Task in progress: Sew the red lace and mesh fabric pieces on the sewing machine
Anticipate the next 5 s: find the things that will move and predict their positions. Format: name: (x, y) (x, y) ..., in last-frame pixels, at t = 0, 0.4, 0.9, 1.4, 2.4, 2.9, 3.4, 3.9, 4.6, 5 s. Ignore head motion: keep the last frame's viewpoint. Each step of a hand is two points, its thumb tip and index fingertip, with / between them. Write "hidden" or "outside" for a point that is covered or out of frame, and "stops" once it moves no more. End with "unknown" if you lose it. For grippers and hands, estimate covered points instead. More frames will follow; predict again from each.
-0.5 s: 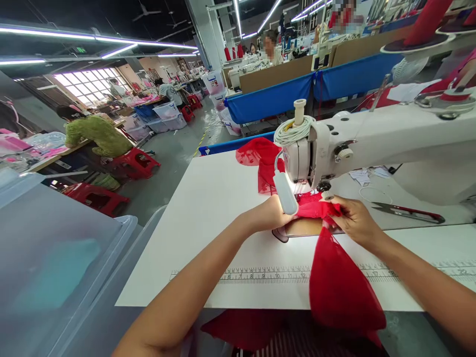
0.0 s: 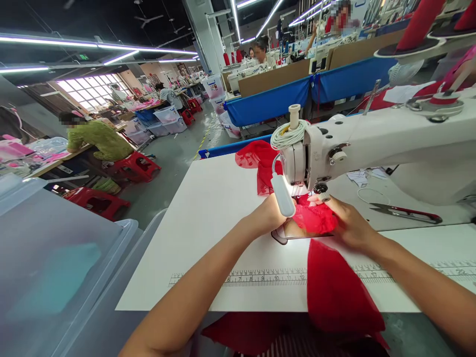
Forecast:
red lace and mesh piece: (314, 216) (314, 205) (314, 205) (312, 223) (311, 224) (310, 221) (310, 221) (309, 220) (304, 205) (303, 206)
red mesh and lace panel: (339, 292) (339, 292) (339, 292) (339, 292) (339, 292) (339, 292) (339, 292) (339, 292) (339, 292) (333, 279)
left hand: (289, 212)/(283, 215) (290, 212)/(281, 210) (301, 218)/(286, 215) unknown
right hand: (315, 215)/(317, 214) (324, 201)/(319, 204) (325, 199)/(320, 204) (328, 221)/(311, 222) (326, 216)/(325, 226) (322, 214)/(323, 225) (326, 214)/(315, 221) (327, 218)/(315, 218) (316, 206)/(319, 217) (314, 207)/(318, 222)

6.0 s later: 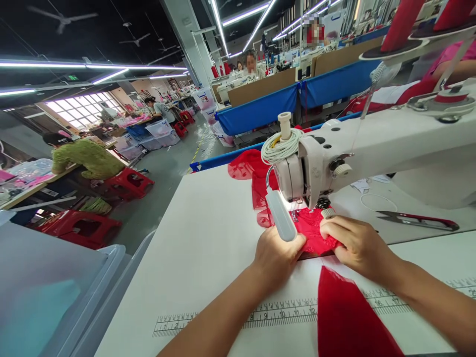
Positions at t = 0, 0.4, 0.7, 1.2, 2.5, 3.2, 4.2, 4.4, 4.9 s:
red lace and mesh piece: (312, 232) (312, 233) (311, 234) (310, 233) (305, 227) (304, 219) stops
red mesh and lace panel: (351, 319) (351, 319) (351, 319) (351, 319) (351, 319) (349, 310) (345, 307) stops
left hand: (300, 242)/(299, 248) (333, 286)/(307, 241) (337, 289)/(309, 239) (327, 275)/(303, 233) (327, 278)/(301, 231) (295, 235)/(303, 240) (312, 250)/(306, 241) (338, 280)/(310, 239) (335, 275)/(304, 236)
right hand: (345, 239)/(326, 243) (346, 241)/(329, 247) (345, 240)/(334, 247) (344, 236)/(333, 245) (336, 230)/(320, 235) (315, 235)/(306, 231) (332, 229)/(321, 236) (331, 229)/(321, 237) (331, 227)/(317, 231)

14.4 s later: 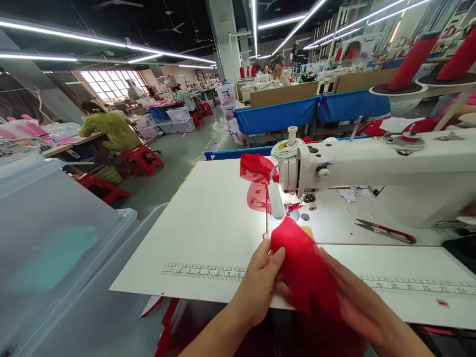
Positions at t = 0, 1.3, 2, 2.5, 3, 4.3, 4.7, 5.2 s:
red mesh and lace panel: (305, 268) (305, 260) (302, 252) (307, 260) (306, 266) (312, 272) (311, 275) (310, 271)
left hand: (291, 248)/(291, 250) (324, 310)/(321, 274) (297, 248)/(300, 265) (297, 245)/(297, 240) (296, 241)/(288, 245) (284, 249)/(294, 243) (294, 240)/(290, 249) (282, 226)/(284, 234)
right hand: (314, 248)/(293, 260) (308, 254)/(308, 254) (302, 273)/(297, 266) (312, 233)/(293, 242) (317, 248)/(313, 247) (332, 242)/(325, 236) (295, 237)/(287, 243) (303, 236)/(290, 232)

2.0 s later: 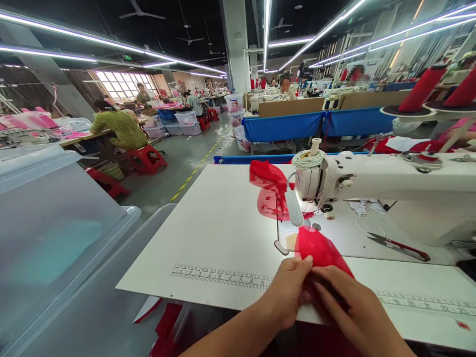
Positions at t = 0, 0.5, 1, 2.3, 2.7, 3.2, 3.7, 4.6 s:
red mesh and lace panel: (321, 260) (328, 268) (322, 276) (327, 283) (329, 285) (326, 281) (324, 279) (328, 283)
left hand: (319, 255)/(318, 274) (320, 251)/(315, 248) (313, 249)/(302, 253) (298, 257)/(309, 252) (309, 249)/(305, 257) (296, 233)/(298, 242) (299, 237)/(291, 237) (292, 224)/(295, 224)
right hand: (321, 282)/(314, 275) (333, 241)/(310, 250) (332, 258)/(328, 257) (347, 253)/(338, 247) (312, 245)/(302, 251) (317, 245)/(303, 240) (318, 240)/(304, 234) (314, 246)/(299, 236)

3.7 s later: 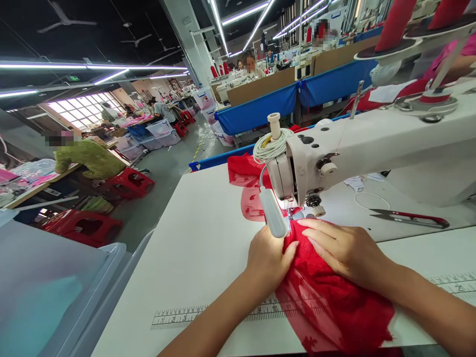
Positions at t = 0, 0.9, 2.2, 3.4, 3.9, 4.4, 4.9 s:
red mesh and lace panel: (331, 293) (337, 294) (338, 292) (337, 290) (326, 280) (339, 286) (340, 282)
left hand: (293, 241)/(283, 246) (281, 228)/(284, 227) (308, 255)/(294, 238) (297, 248)/(292, 235) (297, 252)/(296, 252) (312, 284)/(301, 242) (316, 284)/(300, 242)
right hand: (314, 241)/(298, 235) (313, 248)/(294, 237) (315, 233)/(300, 227) (314, 231)/(300, 226) (311, 241)/(296, 228) (327, 244)/(305, 242) (334, 242)/(311, 243)

